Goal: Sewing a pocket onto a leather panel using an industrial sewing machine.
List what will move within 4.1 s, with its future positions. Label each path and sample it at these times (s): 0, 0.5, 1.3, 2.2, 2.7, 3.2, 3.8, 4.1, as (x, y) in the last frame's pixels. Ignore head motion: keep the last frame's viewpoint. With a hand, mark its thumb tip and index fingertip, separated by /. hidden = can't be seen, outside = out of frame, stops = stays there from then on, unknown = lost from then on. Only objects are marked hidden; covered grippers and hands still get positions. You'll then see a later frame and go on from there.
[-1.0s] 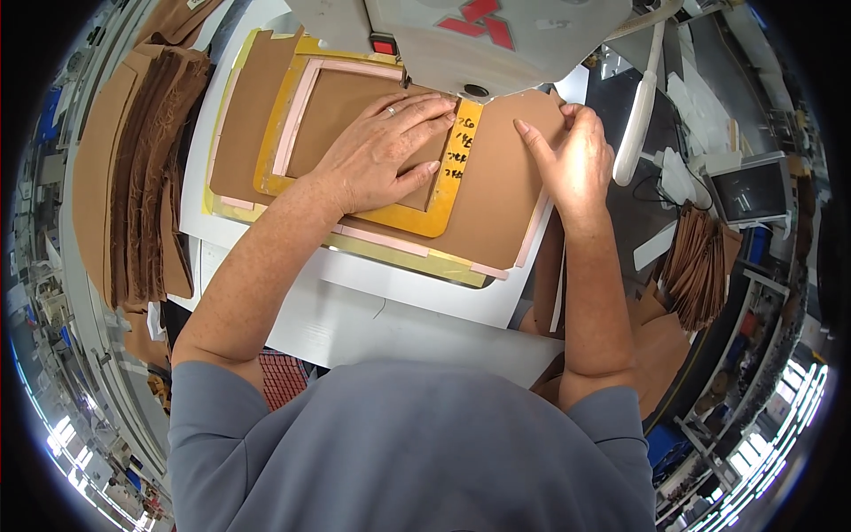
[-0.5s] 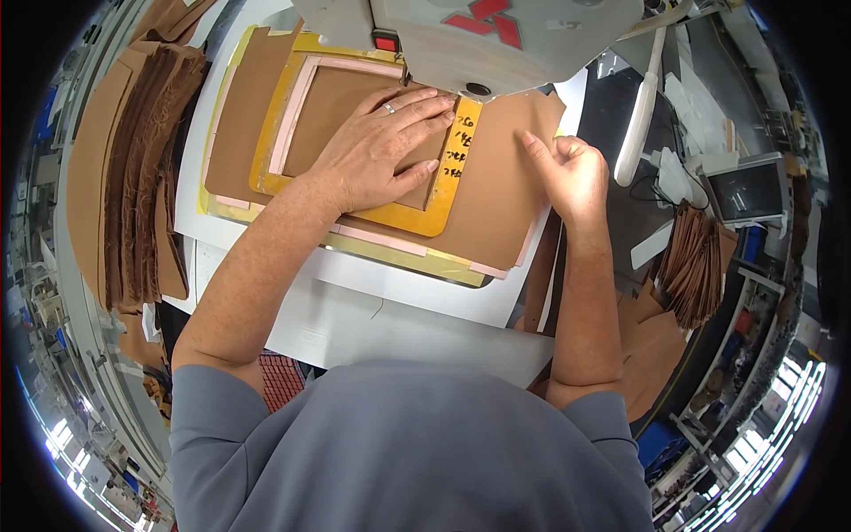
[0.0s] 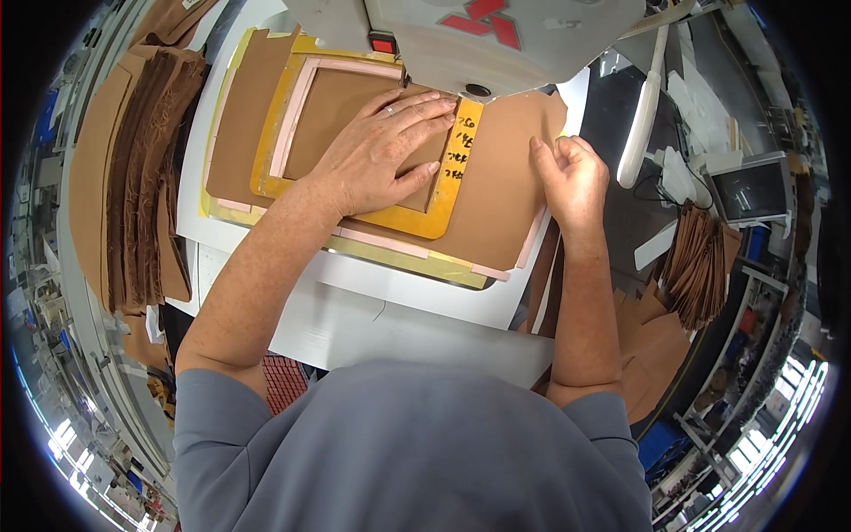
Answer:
yellow-framed sewing template holding brown panel and pocket: (384, 149) (384, 148) (386, 149) (388, 152) (390, 144) (396, 124) (400, 103) (402, 91)
left hand: (429, 164)/(450, 116) (428, 162)/(455, 120) (428, 153)/(456, 115) (422, 157)/(450, 123) (429, 151)/(451, 118) (427, 138)/(448, 118) (424, 154)/(448, 121) (432, 160)/(446, 125)
right hand: (534, 144)/(551, 168) (540, 144)/(555, 168) (431, 225)/(434, 202) (423, 235)/(428, 212) (426, 228)/(428, 204) (436, 209)/(437, 184) (449, 185)/(461, 161) (456, 173)/(468, 153)

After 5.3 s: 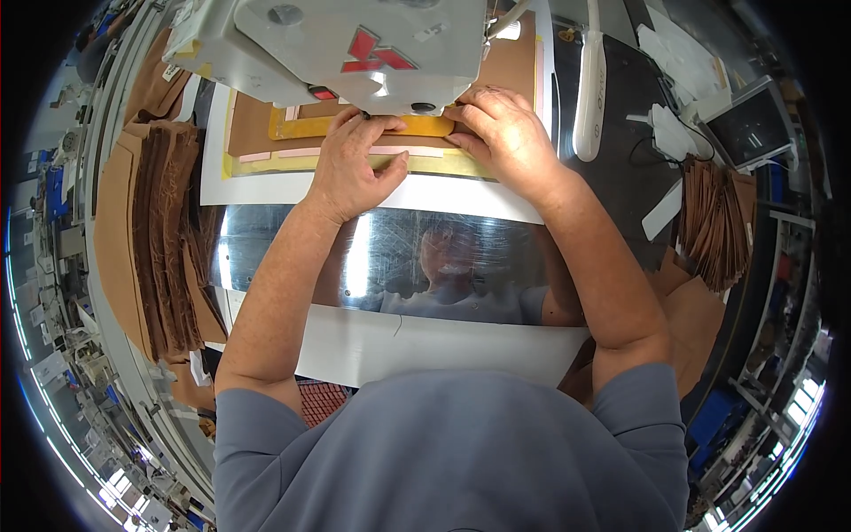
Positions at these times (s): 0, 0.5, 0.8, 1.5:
yellow-framed sewing template holding brown panel and pocket: (380, 88) (376, 85) (376, 83) (460, 86)
left hand: (400, 158)/(400, 129) (371, 194)/(368, 160) (320, 237)/(312, 213) (302, 155)/(269, 134)
right hand: (452, 139)/(449, 112) (460, 141)/(455, 113) (496, 140)/(514, 104) (550, 146)/(586, 126)

